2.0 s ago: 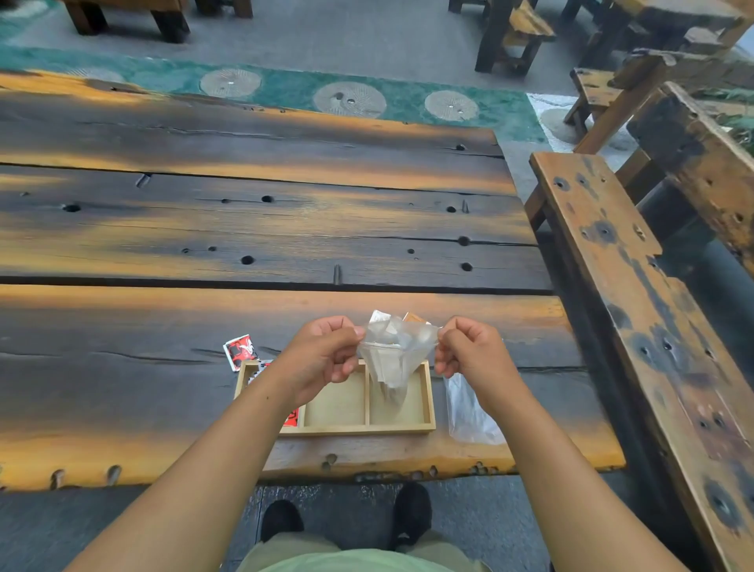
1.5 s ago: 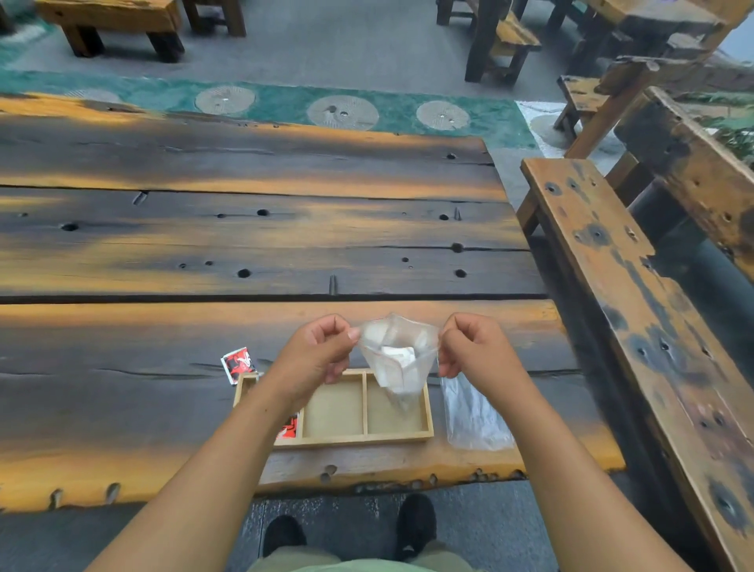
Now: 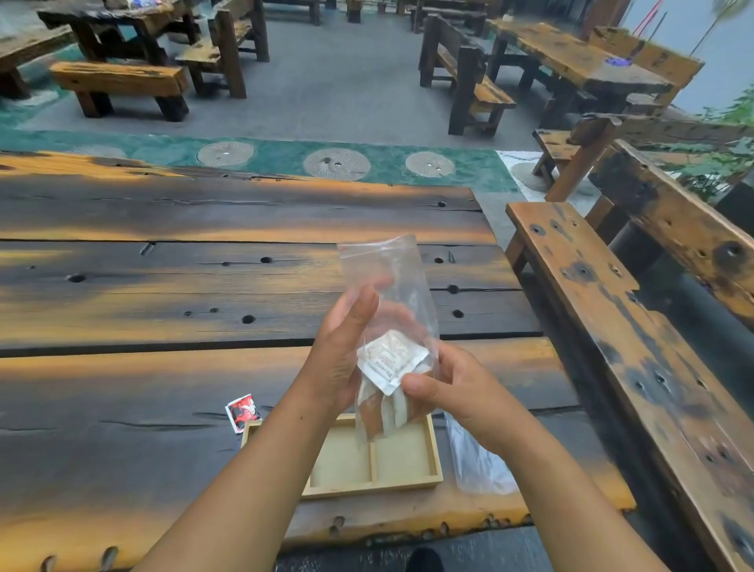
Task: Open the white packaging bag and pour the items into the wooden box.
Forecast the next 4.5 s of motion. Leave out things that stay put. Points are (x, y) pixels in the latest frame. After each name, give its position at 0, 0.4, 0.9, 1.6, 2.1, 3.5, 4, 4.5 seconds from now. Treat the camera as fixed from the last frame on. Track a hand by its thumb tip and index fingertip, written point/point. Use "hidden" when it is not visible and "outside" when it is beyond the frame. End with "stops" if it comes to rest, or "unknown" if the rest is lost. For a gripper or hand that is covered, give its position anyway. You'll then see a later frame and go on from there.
clear zip bag: (389, 321) (397, 360) (404, 419) (409, 472) (410, 466) (410, 473) (412, 479) (415, 480)
bunch of brown and white sachets: (389, 377) (398, 406) (400, 463) (406, 512) (409, 497) (403, 485) (400, 476) (402, 461)
left hand: (385, 293)/(395, 285) (384, 314)/(410, 323) (385, 360)/(409, 384) (388, 420)/(419, 458) (390, 425)/(419, 450) (385, 430)/(413, 457) (387, 432)/(415, 453) (390, 431)/(419, 444)
right hand: (398, 377)/(389, 348) (407, 392)/(393, 392) (406, 443)/(395, 445) (414, 485)/(404, 493) (418, 474)/(408, 485) (420, 473)/(409, 486) (422, 475)/(411, 492) (428, 475)/(416, 489)

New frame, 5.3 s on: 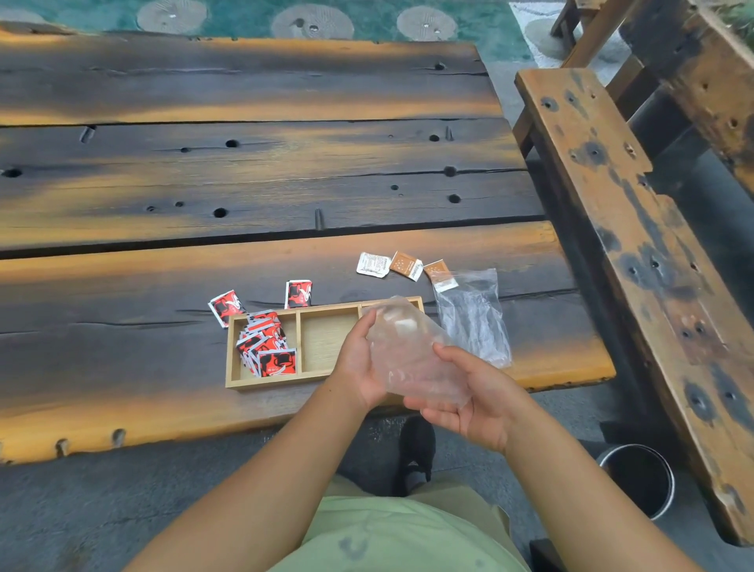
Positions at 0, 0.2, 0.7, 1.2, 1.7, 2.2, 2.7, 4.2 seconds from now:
clear zip bag: (412, 354) (408, 349) (412, 326) (443, 315) (473, 313) (470, 321) (481, 317) (470, 328)
left hand: (383, 306)/(417, 322) (384, 307)/(412, 320) (384, 259)/(403, 272) (412, 251)/(432, 255) (451, 264)/(454, 262) (446, 273)/(443, 265) (484, 306)/(486, 286) (458, 325)/(448, 312)
right hand: (426, 346)/(413, 361) (423, 352)/(413, 362) (438, 334)/(430, 350) (488, 339)/(492, 353) (514, 332)/(523, 349) (504, 346)/(512, 352) (511, 309)/(511, 300) (506, 324)/(514, 326)

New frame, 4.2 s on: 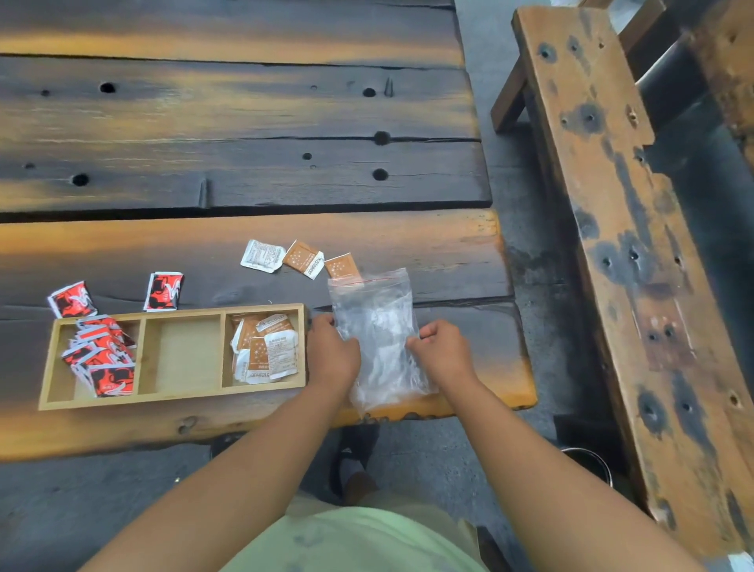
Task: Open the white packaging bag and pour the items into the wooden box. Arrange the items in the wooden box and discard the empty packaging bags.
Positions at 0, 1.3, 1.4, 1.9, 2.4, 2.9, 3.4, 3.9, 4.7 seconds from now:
clear zip bag: (377, 337) (430, 335) stops
pile of red sachets: (100, 356) (100, 356) (100, 356) (100, 356) (100, 356) (100, 356) (104, 364) (107, 368) (118, 369)
left hand: (353, 338)/(343, 321) (376, 332)/(374, 317) (354, 330)/(354, 317) (154, 318)/(165, 306) (32, 297)/(46, 285) (53, 307)/(66, 301) (76, 356)/(83, 336) (90, 351)/(94, 330) (105, 366)/(118, 333)
right hand: (412, 338)/(421, 342) (441, 334)/(451, 325) (406, 334)/(413, 324) (218, 307)/(226, 295) (75, 296)/(91, 287) (94, 307)/(103, 302) (95, 369)/(98, 330) (104, 357)/(107, 332) (110, 368)/(116, 334)

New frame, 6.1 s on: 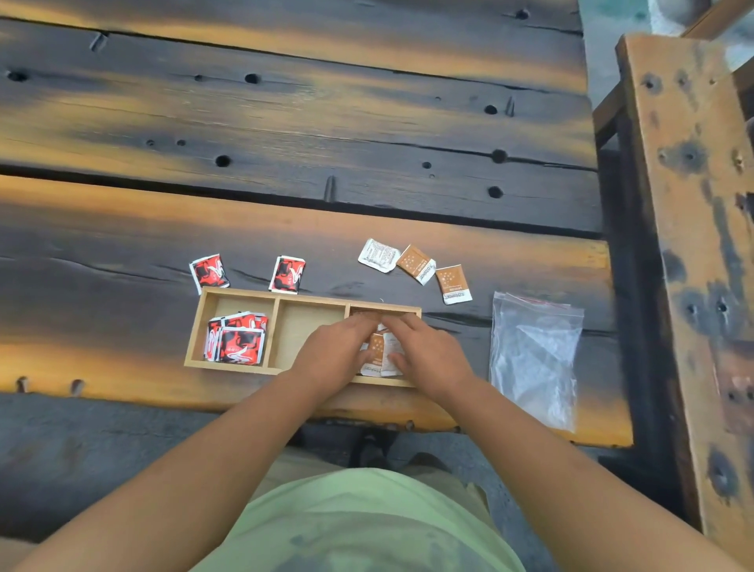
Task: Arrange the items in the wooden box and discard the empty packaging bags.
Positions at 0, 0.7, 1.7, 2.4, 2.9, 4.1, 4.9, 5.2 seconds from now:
red sachet: (209, 274) (209, 274) hidden (215, 277) (198, 263) (237, 329) hidden hidden
left hand: (375, 349)/(380, 320) (371, 345)/(380, 322) (212, 270)/(224, 260) (210, 279)/(214, 256) (196, 259)/(183, 252) (233, 329)/(234, 319) (238, 293)/(243, 290) (261, 268)/(269, 259)
right hand: (391, 351)/(384, 314) (390, 347)/(390, 329) (255, 271)/(262, 265) (222, 282)/(236, 276) (214, 261)/(213, 261) (244, 326)/(250, 321) (265, 289)/(268, 283) (286, 282)/(302, 282)

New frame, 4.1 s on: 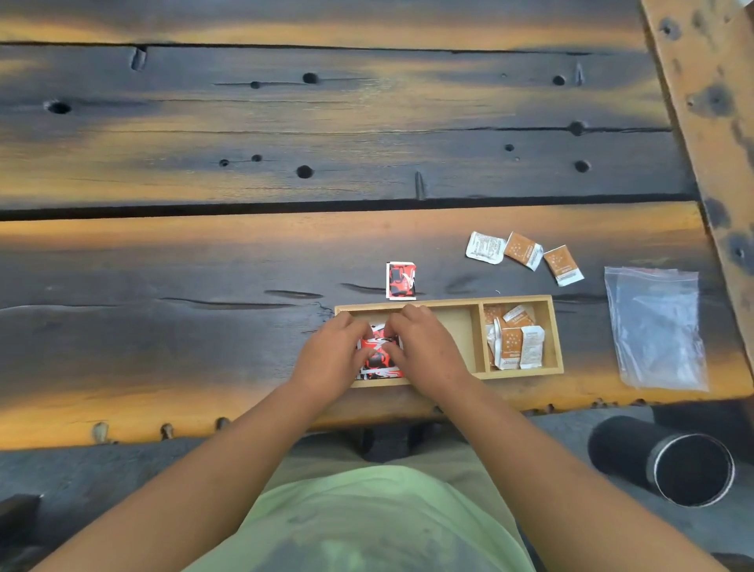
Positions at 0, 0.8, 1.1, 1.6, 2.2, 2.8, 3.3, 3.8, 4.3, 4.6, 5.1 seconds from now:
red sachet: (401, 281) (401, 281) (401, 285) (399, 280) (383, 273) (380, 344) (378, 347) hidden hidden hidden hidden
left hand: (372, 345)/(369, 335) (373, 308)/(374, 304) (382, 279)/(386, 269) (392, 278)/(393, 255) (378, 267)/(370, 255) (377, 341)/(365, 335) (379, 357)/(367, 341) (381, 319)/(377, 313) (464, 256)/(467, 248) (477, 255)/(481, 231) (486, 246)/(489, 236)
right hand: (385, 340)/(388, 334) (401, 300)/(399, 294) (405, 289)/(418, 287) (399, 286)/(414, 280) (388, 269)/(393, 263) (387, 340)/(393, 334) (383, 351)/(390, 337) (418, 305)/(423, 303) (505, 250)/(511, 243) (494, 250)/(506, 236) (507, 239)/(515, 237)

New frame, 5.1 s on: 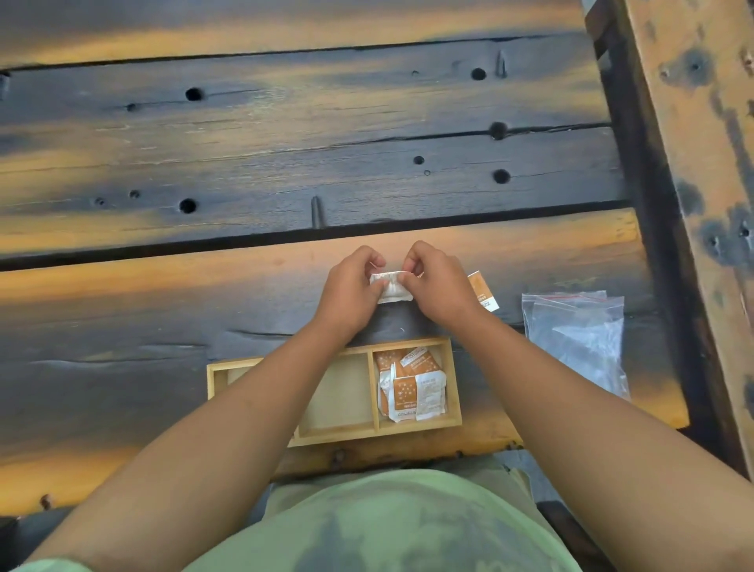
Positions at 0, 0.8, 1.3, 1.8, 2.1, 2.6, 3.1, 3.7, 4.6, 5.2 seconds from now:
white printed sachet: (392, 287) (410, 406) (408, 408) (408, 408) (408, 408) (408, 408) hidden hidden hidden hidden
brown sachet: (430, 282) (430, 282) (430, 282) (435, 278) (434, 284) (418, 303) (410, 399) (413, 406) stops
brown sachet: (483, 291) (483, 291) (483, 291) (483, 291) (483, 291) (483, 291) (483, 291) (483, 291) (476, 301) (433, 336)
left hand: (380, 284)/(382, 273) (401, 388)/(401, 382) (407, 366)/(398, 357) (424, 280)/(424, 258) (420, 282)/(419, 265) (412, 303)/(412, 300) (406, 402)/(401, 392) (431, 361)/(426, 362) (469, 302)/(471, 284) (425, 331)/(429, 330)
right hand: (402, 276)/(408, 274) (418, 388)/(426, 386) (437, 343)/(442, 345) (432, 290)/(450, 267) (438, 287)/(444, 271) (427, 302)/(433, 306) (421, 396)/(432, 389) (457, 349)/(463, 348) (470, 307)/(489, 299) (439, 334)/(448, 332)

